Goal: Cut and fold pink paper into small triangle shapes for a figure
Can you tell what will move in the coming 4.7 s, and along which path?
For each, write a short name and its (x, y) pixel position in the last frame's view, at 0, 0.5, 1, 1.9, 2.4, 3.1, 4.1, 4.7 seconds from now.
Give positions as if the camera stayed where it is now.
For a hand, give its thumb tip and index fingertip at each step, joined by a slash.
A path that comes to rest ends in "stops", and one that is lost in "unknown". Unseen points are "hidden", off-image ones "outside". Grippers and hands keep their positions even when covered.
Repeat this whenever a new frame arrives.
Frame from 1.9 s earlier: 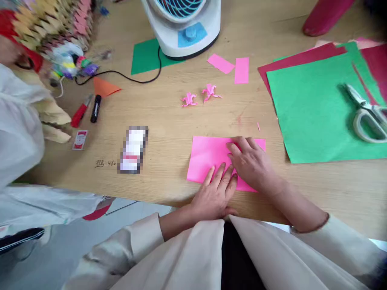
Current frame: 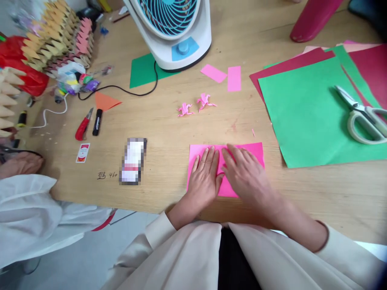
pink paper sheet: (226, 169) (226, 169) (226, 171) (223, 170) (224, 170) (224, 171) (222, 177) (221, 199)
right hand: (223, 167)/(220, 153) (193, 189)/(196, 163) (194, 190)/(208, 161) (236, 190)/(250, 166) (242, 198)/(250, 172) (237, 201)/(238, 178) (238, 207)/(234, 184) (252, 229)/(236, 217)

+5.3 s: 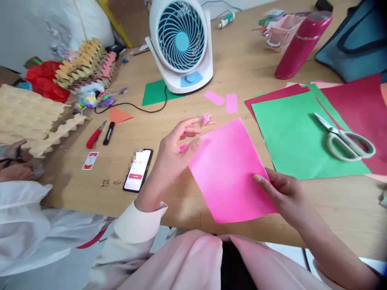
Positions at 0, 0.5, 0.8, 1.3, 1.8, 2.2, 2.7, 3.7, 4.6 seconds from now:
pink paper sheet: (230, 169) (232, 164) (233, 164) (248, 145) (253, 183) (253, 180) (252, 180) (229, 164) (226, 165)
white-handled scissors: (342, 139) (342, 139) (342, 139) (342, 139) (342, 139) (342, 139) (342, 139) (342, 128) (354, 127)
left hand: (206, 145)/(203, 127) (221, 156)/(222, 154) (224, 156)/(223, 153) (229, 159)/(230, 156) (232, 159)/(232, 163) (230, 164)/(229, 171) (230, 175)/(231, 182) (225, 158)/(223, 157) (222, 159)/(217, 157)
right hand: (253, 180)/(248, 189) (249, 162)/(242, 160) (248, 167)/(245, 158) (255, 167)/(254, 162) (257, 169)/(260, 165) (258, 167)/(261, 160) (258, 166)/(259, 158) (322, 140)/(320, 135) (343, 143)/(348, 141)

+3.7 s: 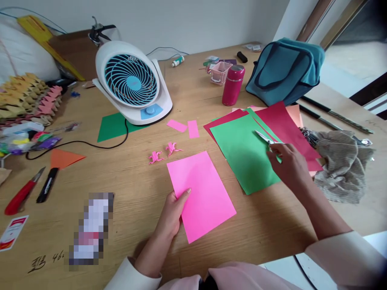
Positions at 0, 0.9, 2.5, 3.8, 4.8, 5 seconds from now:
pink paper sheet: (200, 193) (197, 194) (171, 179) (169, 180) stops
white-handled scissors: (273, 146) (278, 145) (236, 217) (237, 219) (235, 215) (235, 216)
left hand: (194, 189)/(194, 186) (191, 191)/(188, 186) (164, 179)/(159, 175) (164, 181)/(159, 178) stops
right hand: (266, 155)/(264, 150) (279, 155)/(281, 152) (238, 207)/(223, 226) (240, 210)/(227, 234) (239, 206)/(224, 227) (241, 207)/(225, 229)

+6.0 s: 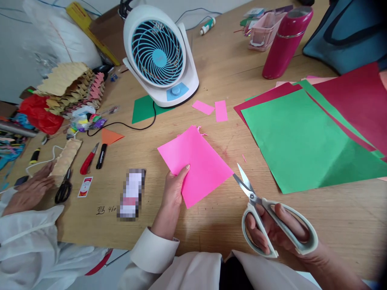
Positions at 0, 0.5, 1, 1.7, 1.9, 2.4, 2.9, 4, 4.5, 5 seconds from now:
right hand: (275, 205)/(251, 225) (281, 210)/(257, 231) (279, 208)/(255, 230) (278, 208)/(254, 230) (279, 209)/(254, 231) (278, 208)/(255, 229) (277, 208)/(255, 230) (278, 208)/(254, 230) (271, 202)/(252, 229) (273, 206)/(251, 231)

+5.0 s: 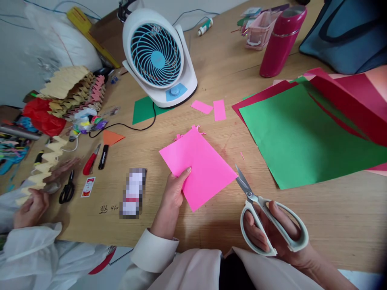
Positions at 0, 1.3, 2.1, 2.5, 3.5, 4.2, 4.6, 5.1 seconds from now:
pink paper sheet: (198, 167) (193, 165) (191, 164) (199, 174) (200, 179) (200, 166) (199, 168) (198, 169)
white-handled scissors: (263, 212) (263, 219) (264, 220) (274, 225) (261, 233) (249, 223) (249, 221) (248, 219)
left hand: (193, 168)/(189, 161) (188, 170)/(185, 162) (186, 169)/(184, 161) (194, 176)/(191, 168) (194, 199)/(191, 186) (212, 178)/(223, 180) (211, 179)/(222, 181) (210, 180)/(221, 180)
right hand: (269, 201)/(248, 225) (269, 218)/(248, 235) (267, 220)/(247, 233) (276, 215)/(261, 238) (258, 218)/(248, 244) (250, 210)/(237, 231) (251, 210)/(236, 229) (249, 209)/(235, 227)

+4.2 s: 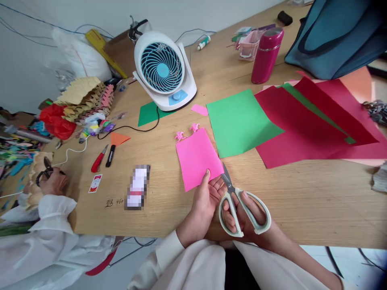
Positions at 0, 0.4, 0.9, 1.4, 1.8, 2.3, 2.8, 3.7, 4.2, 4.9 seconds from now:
pink paper sheet: (198, 159) (197, 161) (196, 162) (196, 163) (197, 169) (196, 169) (196, 173) (195, 175) stops
white-handled scissors: (239, 201) (240, 200) (239, 200) (238, 201) (235, 199) (233, 198) (232, 197) (229, 194) (229, 192) (228, 190)
left hand: (209, 169)/(218, 171) (208, 170)/(218, 172) (207, 171)/(217, 171) (209, 172)/(218, 174) (210, 177)/(222, 184) (210, 179)/(221, 189) (210, 184)/(224, 203) (211, 185)/(223, 203) (213, 186)/(222, 202) (214, 187)/(223, 200)
right hand: (240, 191)/(229, 209) (241, 191)/(228, 208) (240, 191)/(228, 208) (237, 192)/(226, 208) (235, 187)/(224, 206) (234, 188)/(224, 205) (233, 186)/(223, 203) (230, 184)/(221, 201) (232, 182)/(221, 199) (229, 180)/(220, 197)

